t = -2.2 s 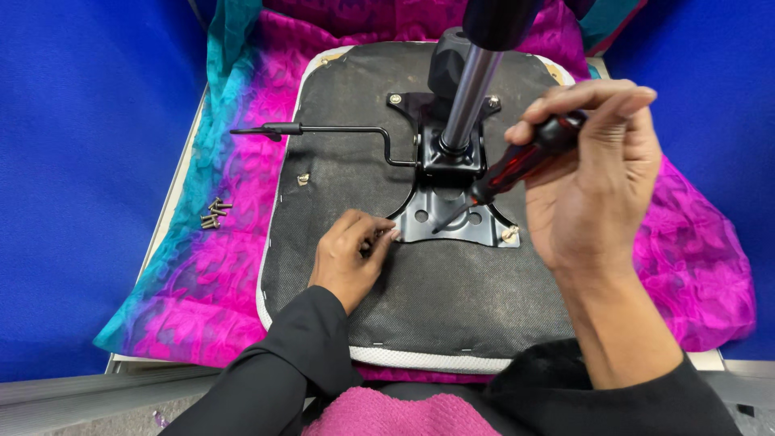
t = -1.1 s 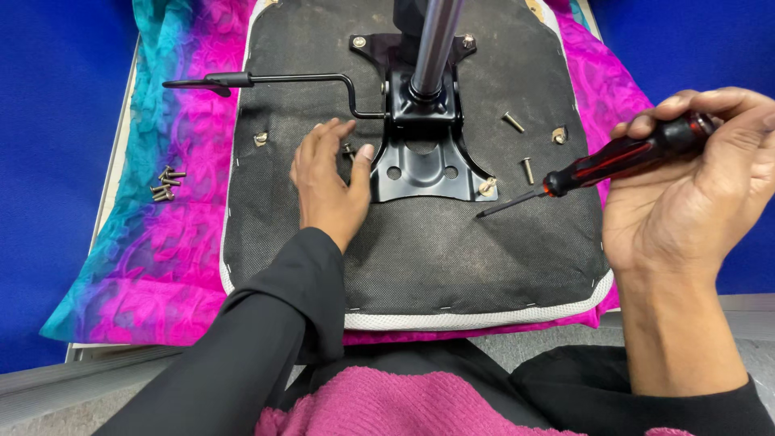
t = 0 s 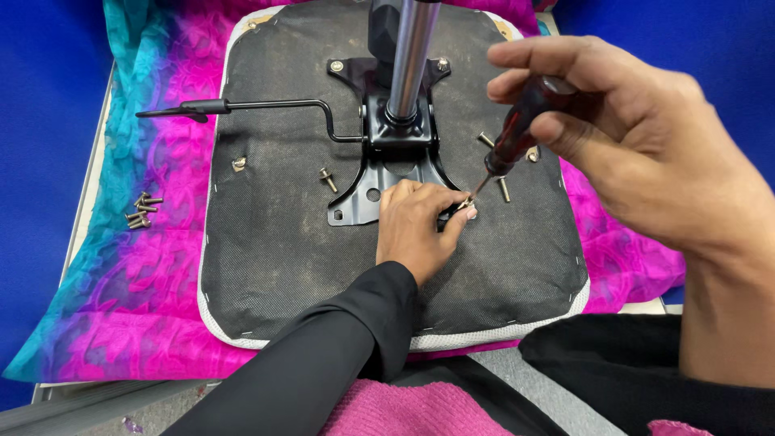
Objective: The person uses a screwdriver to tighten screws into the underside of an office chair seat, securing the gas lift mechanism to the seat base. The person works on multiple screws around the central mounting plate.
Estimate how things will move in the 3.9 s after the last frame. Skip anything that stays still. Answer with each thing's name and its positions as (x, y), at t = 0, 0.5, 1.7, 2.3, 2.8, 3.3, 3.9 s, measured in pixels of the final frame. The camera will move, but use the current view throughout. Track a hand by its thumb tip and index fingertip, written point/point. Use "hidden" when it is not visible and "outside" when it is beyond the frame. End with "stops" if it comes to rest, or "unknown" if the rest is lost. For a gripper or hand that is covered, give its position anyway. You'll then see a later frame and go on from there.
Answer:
red and black screwdriver: (511, 143) (513, 138) (537, 155) (518, 149) (521, 150) (553, 158) (538, 163)
right hand: (535, 125)/(513, 65) (497, 95)/(539, 57) (560, 88)/(585, 54) (553, 87)/(541, 58) (535, 88)/(569, 88) (597, 95)/(616, 84) (585, 104)/(571, 89)

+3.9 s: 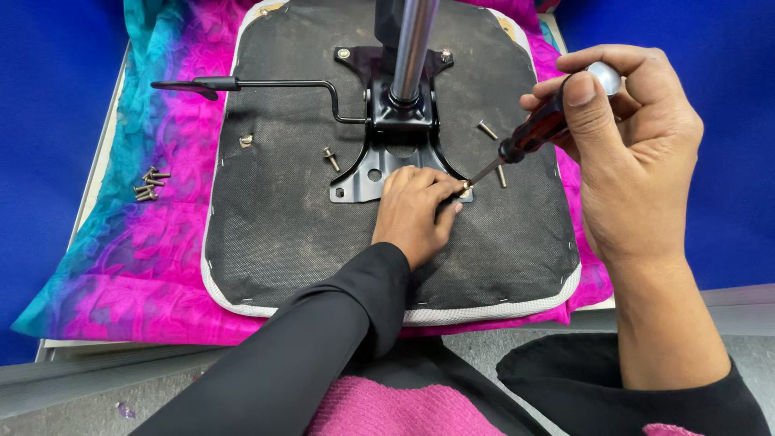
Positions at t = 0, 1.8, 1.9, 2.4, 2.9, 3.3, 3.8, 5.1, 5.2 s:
red and black screwdriver: (533, 133) (672, 199) (655, 198) (634, 140) (633, 104) (620, 94) (625, 93) (616, 90) (614, 90)
left hand: (459, 205)/(461, 188) (484, 315)/(501, 255) (487, 314)/(505, 256) (478, 301)/(494, 255) (481, 334)/(493, 256) (476, 336)/(492, 257) unknown
right hand: (579, 73)/(567, 63) outside/(757, 182) outside/(740, 178) (741, 138)/(702, 118) (720, 81)/(705, 58) (710, 62)/(686, 43) (716, 70)/(681, 57) (709, 38)/(674, 61) (708, 35)/(674, 58)

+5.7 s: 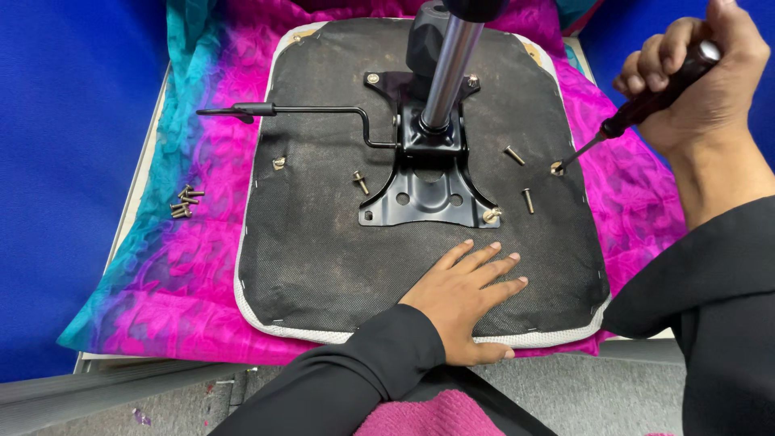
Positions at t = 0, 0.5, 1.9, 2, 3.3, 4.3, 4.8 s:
red and black screwdriver: (634, 111) (606, 88) (639, 106) (641, 107) (632, 118) stops
short silver screw: (557, 168) (555, 166) (567, 165) (567, 166) (603, 170) (568, 168) (565, 167)
right hand: (729, 14)/(685, 87) outside/(657, 27) (749, 13)/(703, 44) (752, 22)/(704, 48) (675, 19)/(648, 67) (668, 35)/(678, 89) (654, 96)/(638, 89)

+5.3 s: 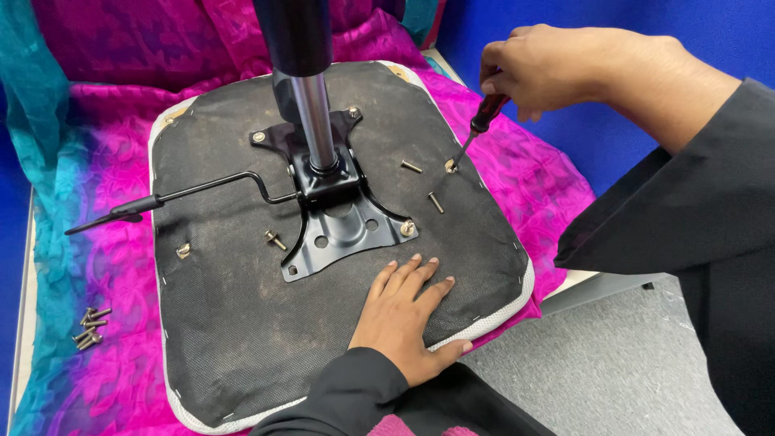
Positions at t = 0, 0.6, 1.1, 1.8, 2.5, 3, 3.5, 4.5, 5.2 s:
red and black screwdriver: (486, 114) (480, 116) (486, 109) (465, 116) (465, 110) (473, 104) (478, 109) (476, 114) (465, 108)
left hand: (466, 347)/(448, 279) (459, 354)/(458, 277) (436, 226)/(441, 194) (449, 179)/(451, 166) (449, 174)/(447, 168) (449, 176)/(446, 168) (448, 177)/(445, 168) stops
right hand: (491, 93)/(493, 86) (506, 109)/(483, 111) (488, 78)/(469, 82) (464, 93)/(447, 84) (467, 75)/(456, 49) (483, 67)/(486, 41) (507, 80)/(492, 58) (479, 82)/(473, 69) (472, 84)/(457, 57)

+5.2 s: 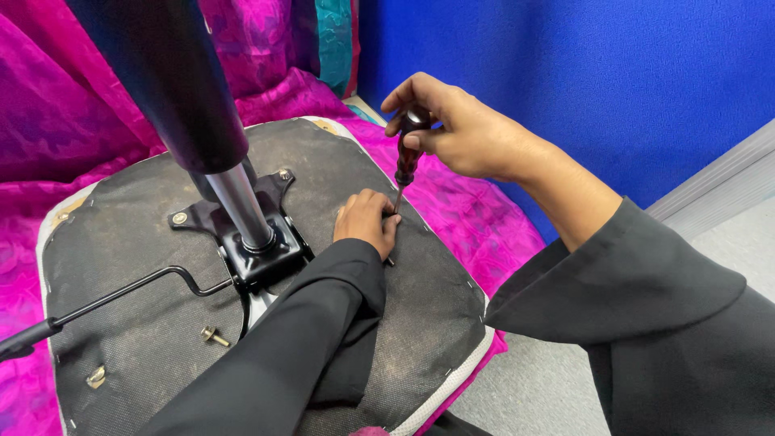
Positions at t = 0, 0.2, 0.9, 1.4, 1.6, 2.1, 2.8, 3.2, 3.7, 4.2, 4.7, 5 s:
red and black screwdriver: (407, 162) (408, 159) (394, 164) (398, 168) (404, 169) (404, 163) (411, 163) (400, 163) (414, 169) (417, 174) (420, 172) (411, 186)
right hand: (410, 139)/(390, 115) (411, 134)/(387, 116) (397, 139)/(379, 111) (402, 140)/(389, 123) (415, 154)/(392, 145) (394, 128)/(392, 102) (423, 143)/(401, 133) (387, 128)/(383, 114) (414, 150)/(415, 141) (408, 163)/(414, 152) (430, 176)/(415, 152) (439, 184)/(415, 186)

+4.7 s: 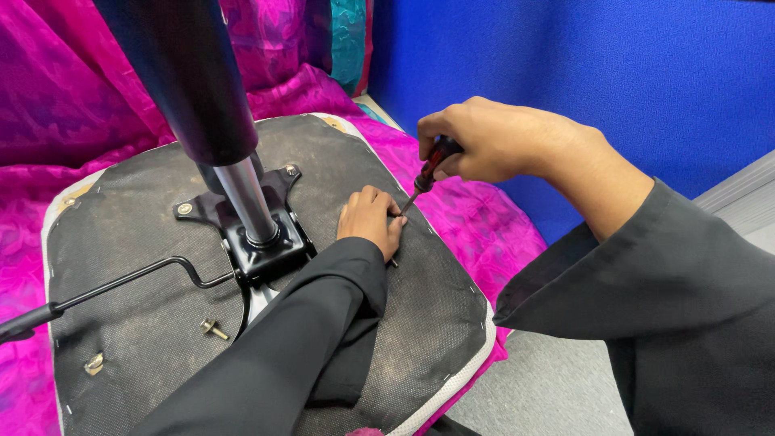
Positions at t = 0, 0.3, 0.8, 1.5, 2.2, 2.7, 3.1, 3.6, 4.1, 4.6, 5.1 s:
red and black screwdriver: (429, 173) (419, 188) (427, 189) (436, 188) (435, 192) (440, 178) (440, 179) (439, 174) (433, 177) (429, 176) (422, 173)
right hand: (439, 178)/(425, 153) (448, 186)/(424, 188) (422, 171)/(435, 168) (420, 170)/(448, 163) (439, 205)/(431, 180) (448, 185)/(457, 159) (447, 184)/(456, 157) (445, 170)/(452, 152) (447, 189)/(426, 170) (419, 163)/(435, 134) (420, 162)/(427, 143)

